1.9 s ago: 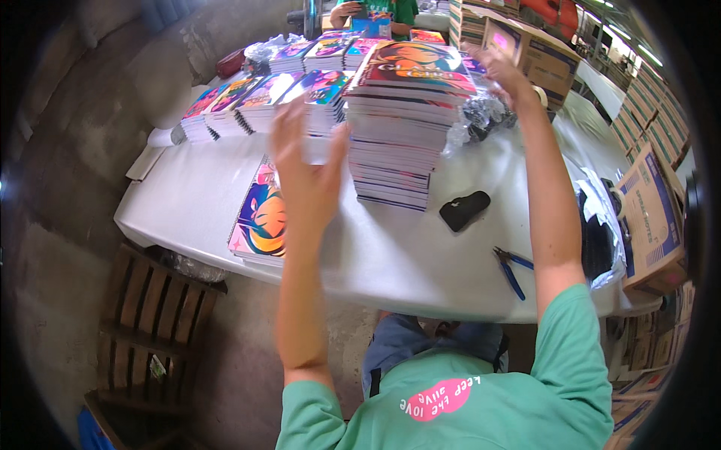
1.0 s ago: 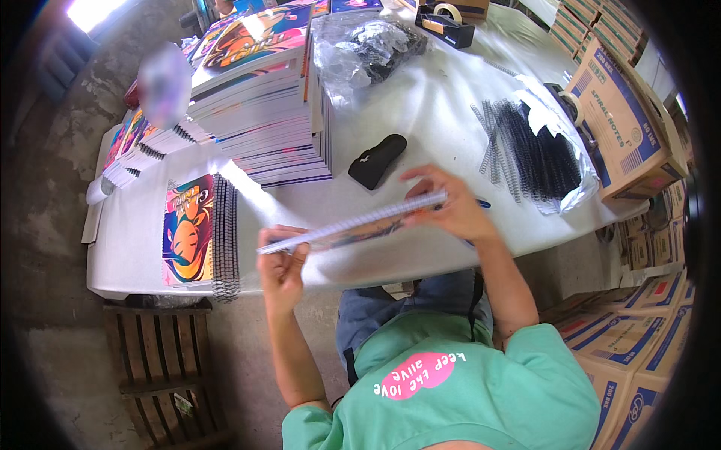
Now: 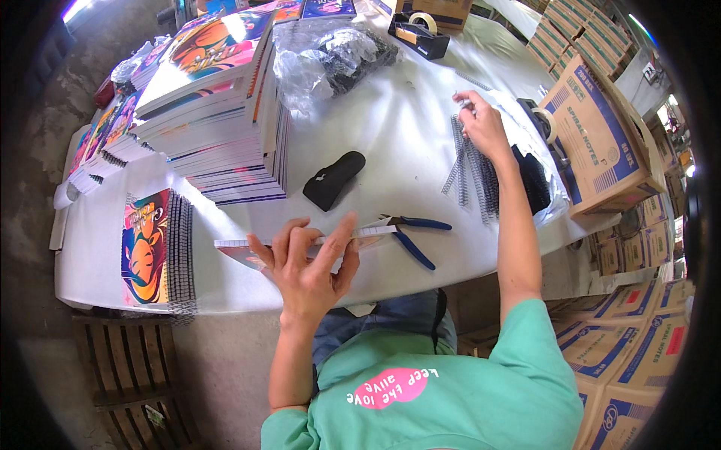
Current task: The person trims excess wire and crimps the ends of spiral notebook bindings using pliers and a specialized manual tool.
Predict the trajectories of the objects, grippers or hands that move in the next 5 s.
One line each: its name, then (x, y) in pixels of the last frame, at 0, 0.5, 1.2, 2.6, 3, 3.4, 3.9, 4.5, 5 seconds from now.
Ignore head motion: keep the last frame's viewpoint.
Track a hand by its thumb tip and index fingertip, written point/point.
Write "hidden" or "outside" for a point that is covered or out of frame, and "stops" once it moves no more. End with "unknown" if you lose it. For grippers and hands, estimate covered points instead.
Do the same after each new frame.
Glam Girl notebook: (310, 245) (311, 247) (312, 247) (309, 263) (306, 263) (309, 257) (319, 255) (334, 254) (338, 264)
black spiral coil: (475, 129) (425, 219) (428, 223) (422, 250) (414, 256) (384, 241) (370, 251) (343, 231) (344, 256)
black rubber pad tool: (333, 180) (333, 180) (333, 180) (441, 236) (437, 228) (338, 213) (363, 224) (298, 202) (282, 266)
left hand: (350, 243)/(348, 223) (374, 239)/(343, 237) (373, 240)/(351, 235) (377, 257)/(336, 263) (374, 262)/(324, 234) (343, 254)/(285, 238) (334, 258)/(277, 248) (316, 250)/(252, 238) (312, 257)/(236, 233)
right hand: (459, 111)/(455, 99) (408, 223)/(394, 211) (420, 237)/(396, 225) (415, 237)/(402, 234) (392, 220)/(371, 221) (372, 206)/(346, 201) (363, 218)/(347, 213) (325, 198)/(299, 195) (292, 227)/(258, 230)

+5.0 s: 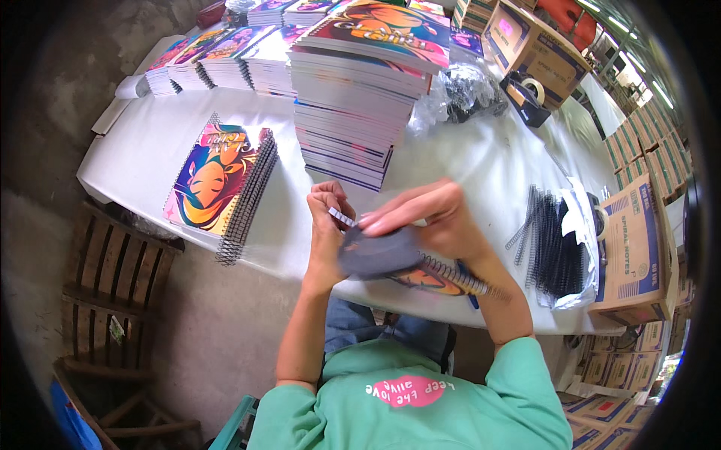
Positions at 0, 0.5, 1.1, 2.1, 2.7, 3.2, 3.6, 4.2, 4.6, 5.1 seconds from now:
Glam Girl notebook: (411, 270) (399, 237) (397, 218) (374, 222) (294, 230) (217, 181) (217, 179) (212, 174) stops
Glam Girl notebook: (377, 30) (377, 30) (377, 30) (377, 30) (377, 30) (377, 30) (377, 30) (392, 31) (401, 33) (471, 88)
black spiral coil: (434, 264) (409, 207) (405, 196) (376, 189) (247, 189) (185, 165) stops
black rubber pad tool: (381, 252) (460, 193) stops
blue-handled pliers: (472, 298) (472, 298) (418, 270) (432, 271) (472, 267) stops
left hand: (395, 255)/(333, 203) (354, 219)/(350, 209) (366, 239)/(359, 212) (321, 231)/(261, 207) (180, 275)/(146, 259) (166, 209)/(159, 197) (161, 207)/(168, 193) (419, 107)/(391, 57) (429, 110)/(397, 58) (424, 134)/(362, 82)
right hand: (393, 221)/(367, 210) (479, 257)/(493, 229) (402, 296)/(402, 260) (424, 293)/(432, 255) (372, 210)/(393, 159) (252, 132)/(258, 118) (239, 139)/(241, 113) (418, 30)/(428, 41) (433, 33)/(435, 34) (505, 119)/(536, 98)

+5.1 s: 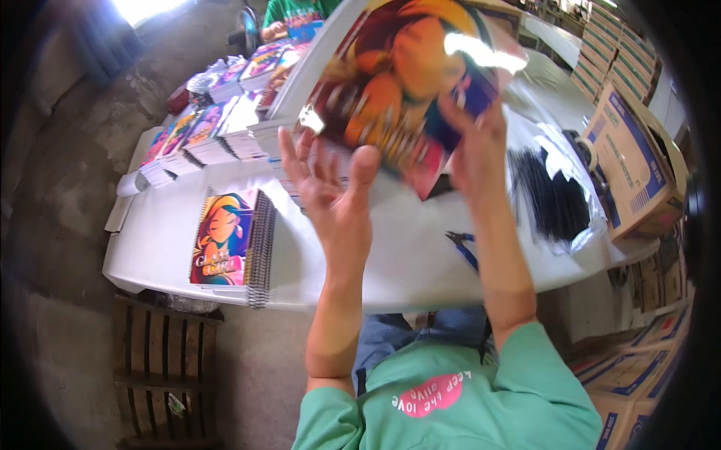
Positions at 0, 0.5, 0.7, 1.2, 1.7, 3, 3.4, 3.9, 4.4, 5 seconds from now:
Glam Girl notebook: (406, 90) (390, 263) (389, 255) (391, 255) (391, 256) (394, 254) (394, 254) (396, 257) (389, 262) (389, 263)
black spiral coil: hidden hidden hidden hidden (527, 143) (495, 232) (490, 241) (498, 249) (500, 257) (486, 253)
black rubber pad tool: (442, 186) (442, 186) (442, 186) (442, 186) (442, 186) (442, 186) (442, 186) (439, 182) (478, 251) (498, 255)
left hand: (362, 148)/(307, 126) (376, 272)/(348, 250) (382, 261)/(322, 245) (435, 248)/(428, 245) (443, 249)/(423, 237) (467, 249)/(426, 246) (448, 247)/(416, 239) (442, 253)/(419, 249) (453, 255)/(413, 255) (450, 255)/(410, 256)
right hand: (437, 104)/(460, 72) (421, 266)/(422, 246) (418, 267)/(420, 248) (515, 165)/(519, 159) (522, 145)/(507, 122) (483, 239)/(473, 233) (476, 249)/(468, 225) (467, 194)/(453, 181) (474, 234)/(463, 229) (478, 242)/(466, 238)

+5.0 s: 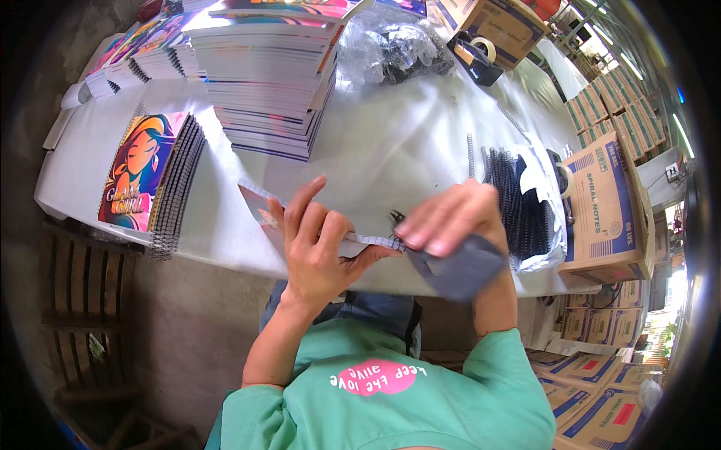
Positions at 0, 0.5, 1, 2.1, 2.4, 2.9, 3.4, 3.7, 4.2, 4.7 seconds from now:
black spiral coil: (439, 256) (454, 243) (433, 217) (426, 225) (426, 231) (446, 253) (458, 272) (434, 265) (388, 235) (374, 230)
black rubber pad tool: (456, 267) (396, 174) (396, 174) (396, 174) (396, 174) (437, 155) (452, 264) (358, 222) (348, 192) (334, 223)
left hand: (392, 243)/(344, 234) (384, 230)/(362, 216) (383, 220)/(357, 212) (373, 220)/(358, 213) (371, 231)/(345, 224) (387, 244)/(330, 229) (380, 253)/(327, 232) (379, 259)/(325, 205) (351, 243)/(291, 213) (339, 228)/(261, 182)
right hand: (432, 240)/(420, 233) (417, 204)/(414, 179) (404, 225)/(406, 204) (391, 225)/(400, 221) (396, 223)/(399, 218) (432, 183)/(425, 176) (412, 241)/(397, 234) (402, 225)/(372, 216) (374, 200)/(353, 189) (356, 203)/(328, 189)

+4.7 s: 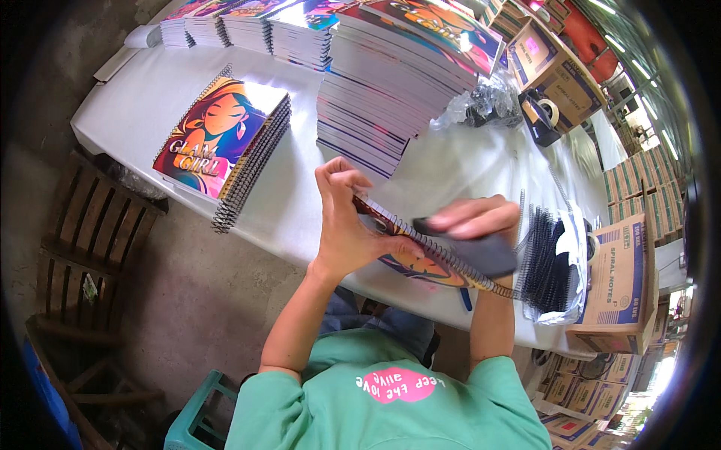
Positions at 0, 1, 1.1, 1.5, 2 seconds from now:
Glam Girl notebook: (411, 250) (415, 251) (410, 230) (421, 219) (428, 220)
black spiral coil: (453, 259) (434, 233) (423, 205) (433, 190) (438, 196)
black rubber pad tool: (473, 250) (478, 193) stops
blue-handled pliers: (465, 295) (465, 295) (465, 295) (462, 282) (433, 283)
left hand: (419, 249)/(364, 188) (375, 200)/(363, 206) (370, 206)/(364, 198) (392, 225)/(385, 198) (376, 235)/(399, 208)
right hand: (441, 231)/(425, 213) (472, 227)/(486, 199) (462, 279)/(486, 252) (441, 292)/(459, 258) (416, 303)/(420, 259)

